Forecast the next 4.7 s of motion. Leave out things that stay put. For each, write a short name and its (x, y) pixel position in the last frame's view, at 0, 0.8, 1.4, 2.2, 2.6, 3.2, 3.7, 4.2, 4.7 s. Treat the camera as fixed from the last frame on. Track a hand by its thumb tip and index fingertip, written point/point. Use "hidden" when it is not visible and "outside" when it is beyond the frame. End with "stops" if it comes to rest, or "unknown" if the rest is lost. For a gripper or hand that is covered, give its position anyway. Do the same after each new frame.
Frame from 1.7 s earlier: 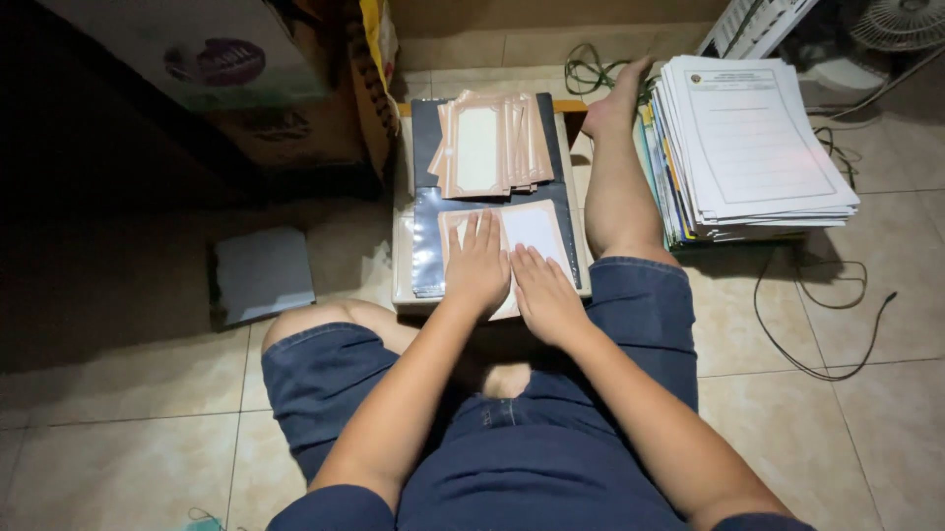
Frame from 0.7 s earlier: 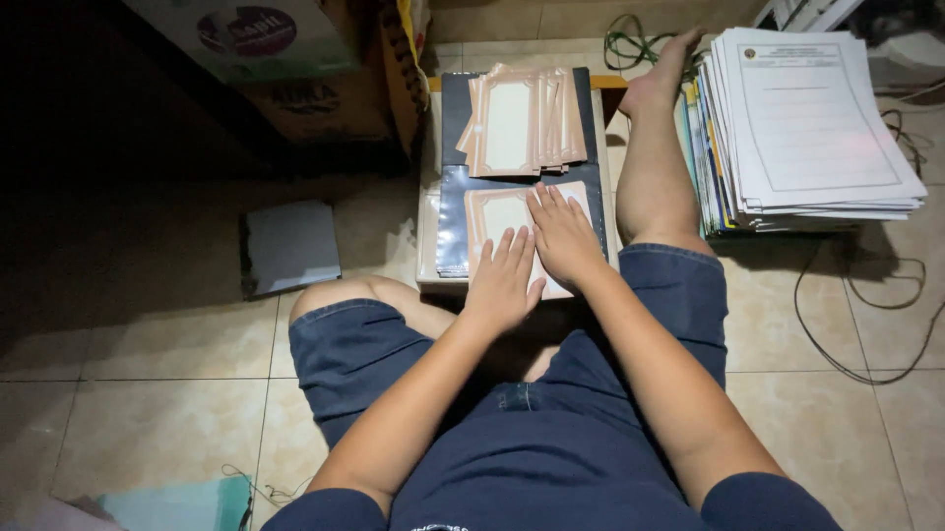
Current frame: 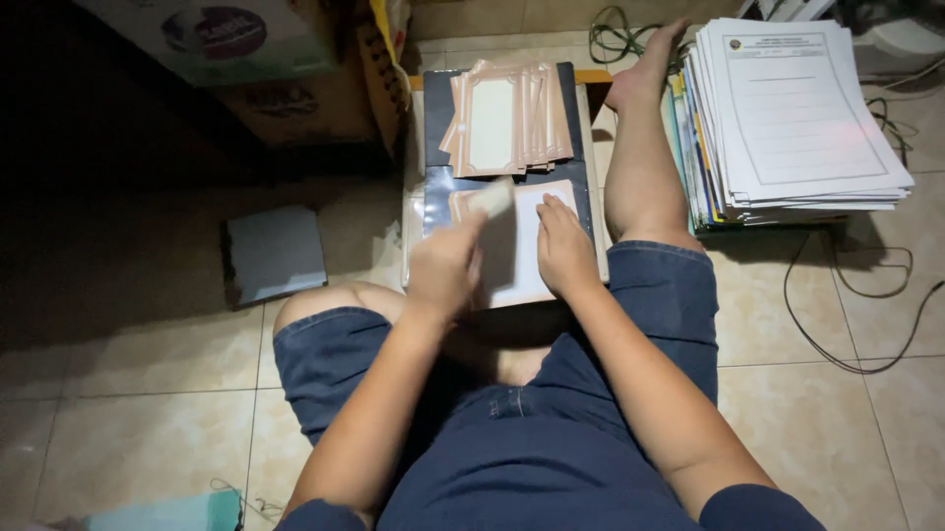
peach-bordered paper sheet: (484, 229) (512, 109) stops
peach-bordered paper sheet: (520, 243) (520, 243) (568, 239) (575, 232) (546, 239) (519, 248) (497, 252) stops
left hand: (474, 247)/(484, 214) (534, 242)/(540, 224) (529, 250)/(529, 218) (528, 235)/(522, 207) (507, 238)/(507, 203) (515, 238)/(523, 207) (505, 226)/(499, 195) (507, 227)/(501, 195) (512, 228)/(510, 198)
right hand: (545, 222)/(540, 208) (541, 232)/(541, 208) (563, 264)/(583, 237) (518, 314)/(520, 289) (535, 292)/(529, 243) (537, 288)/(522, 252) (529, 272)/(518, 238) (521, 228)/(513, 197) (526, 237)/(521, 201)

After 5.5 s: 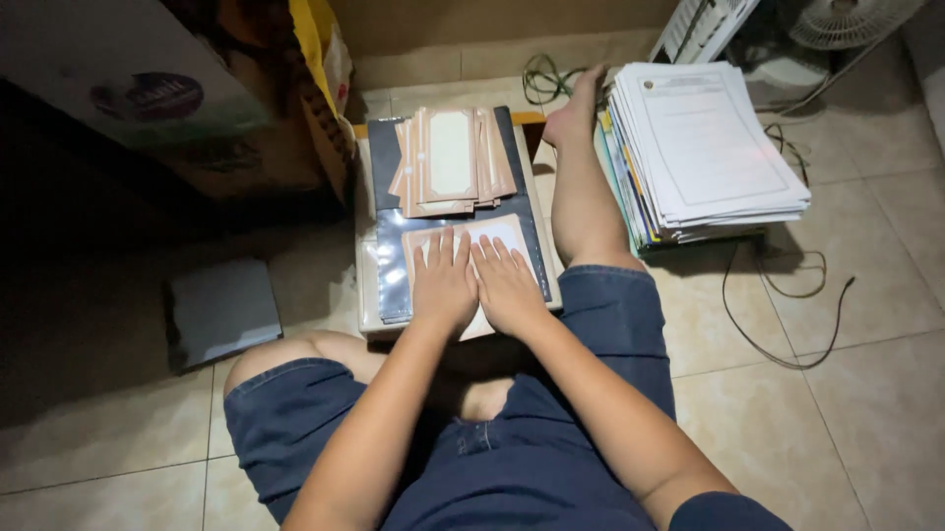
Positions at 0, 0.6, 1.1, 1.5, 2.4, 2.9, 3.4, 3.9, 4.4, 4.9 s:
right hand: (482, 281)/(475, 247) (482, 282)/(472, 250) (481, 279)/(472, 245) (494, 315)/(476, 282) (482, 280)/(471, 247) (488, 322)/(479, 285) (497, 324)/(477, 291) (485, 284)/(466, 255) (481, 272)/(472, 239) (484, 288)/(475, 252)

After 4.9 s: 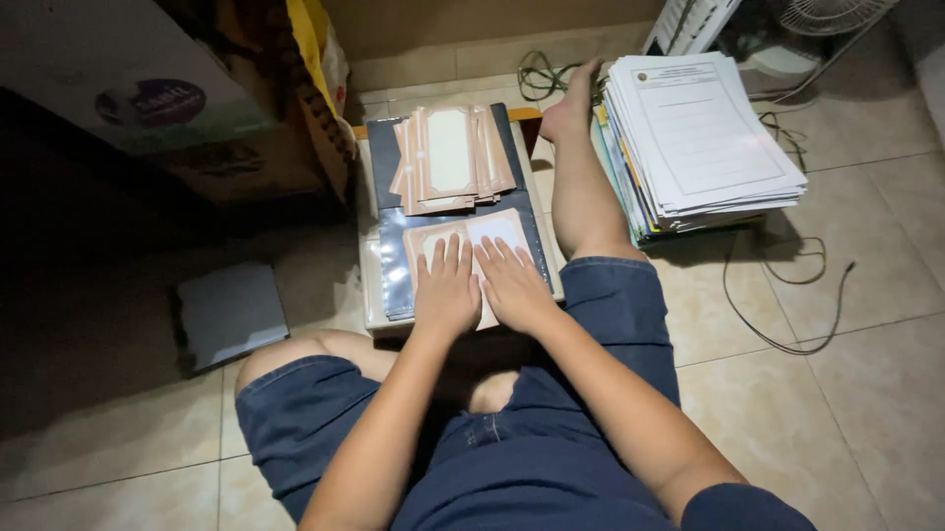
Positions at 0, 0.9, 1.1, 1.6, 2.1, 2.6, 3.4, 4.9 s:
peach-bordered paper sheet: (447, 276) (448, 278) (452, 276) (451, 278) (448, 275) (394, 135) (432, 158) (432, 158)
peach-bordered paper sheet: (495, 236) (495, 236) (495, 236) (495, 236) (495, 236) (495, 236) (468, 272) (457, 272)
left hand: (474, 279)/(468, 246) (466, 259)/(453, 228) (477, 280)/(468, 246) (460, 340)/(485, 308) (476, 340)/(485, 312) (416, 203)/(432, 177) (458, 272)/(441, 247) (443, 260)/(407, 223)
right hand: (488, 283)/(478, 247) (495, 302)/(483, 270) (493, 285)/(480, 253) (501, 261)/(482, 244) (507, 258)/(486, 248) (505, 256)/(488, 245) (518, 260)/(509, 243) (488, 295)/(482, 260)

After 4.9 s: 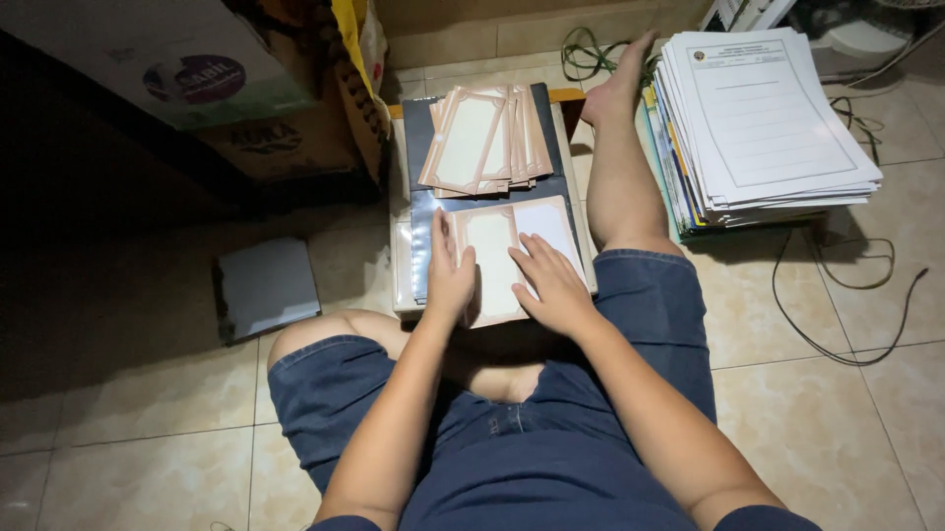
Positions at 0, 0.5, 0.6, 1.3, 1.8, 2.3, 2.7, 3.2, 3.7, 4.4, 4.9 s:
left hand: (472, 249)/(438, 208) (509, 251)/(509, 223) (507, 251)/(506, 221) (506, 251)/(500, 216) (504, 252)/(501, 220) (504, 250)/(501, 219) (504, 252)/(501, 219) (503, 250)/(496, 218) stops
right hand: (516, 287)/(511, 250) (510, 331)/(512, 247) (513, 327)/(511, 248) (521, 284)/(519, 248) (523, 294)/(512, 256) (521, 271)/(511, 239) (515, 241)/(511, 211) (526, 278)/(512, 247) (528, 291)/(517, 257) (528, 289)/(516, 255) (529, 281)/(522, 248)

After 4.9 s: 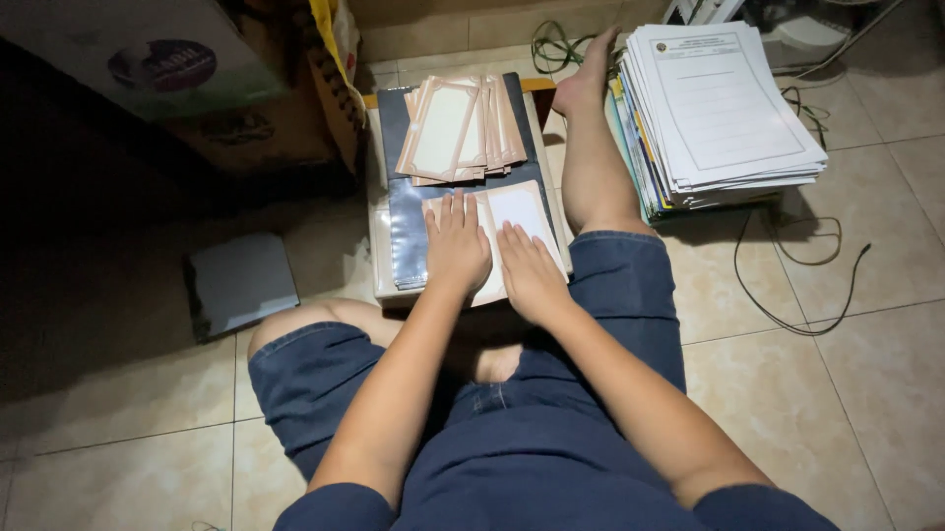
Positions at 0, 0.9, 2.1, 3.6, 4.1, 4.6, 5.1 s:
peach-bordered paper sheet: (464, 251) (464, 251) (470, 251) (460, 120) (439, 128) stops
left hand: (479, 230)/(470, 200) (489, 247)/(483, 214) (490, 259)/(482, 222) (498, 185)/(493, 153) (550, 434)/(539, 435) (518, 269)/(513, 244) (517, 266)/(506, 235)
right hand: (508, 263)/(499, 231) (501, 250)/(493, 216) (497, 229)/(488, 199) (529, 247)/(521, 241) (531, 246)/(524, 241) (532, 238)/(523, 244) (544, 247)/(552, 237)

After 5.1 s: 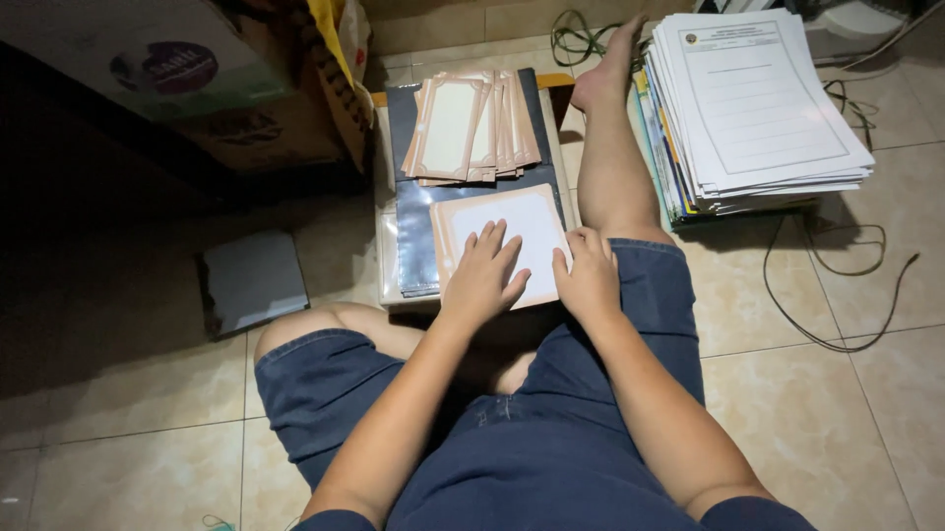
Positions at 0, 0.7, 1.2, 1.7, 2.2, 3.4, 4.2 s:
peach-bordered paper sheet: (502, 248) (487, 242) (480, 249) (479, 249) (465, 258) (475, 259) (477, 261)
left hand: (527, 271)/(517, 239) (507, 243)/(499, 221) (497, 248)/(487, 220) (501, 249)/(491, 223) (503, 251)/(495, 217) (494, 232)/(490, 202) (492, 232)/(485, 202)
right hand: (556, 251)/(565, 241) (513, 286)/(514, 258) (510, 266)/(507, 236) (516, 271)/(506, 235) (527, 276)/(504, 242) (515, 243)/(505, 212) (525, 268)/(502, 236)

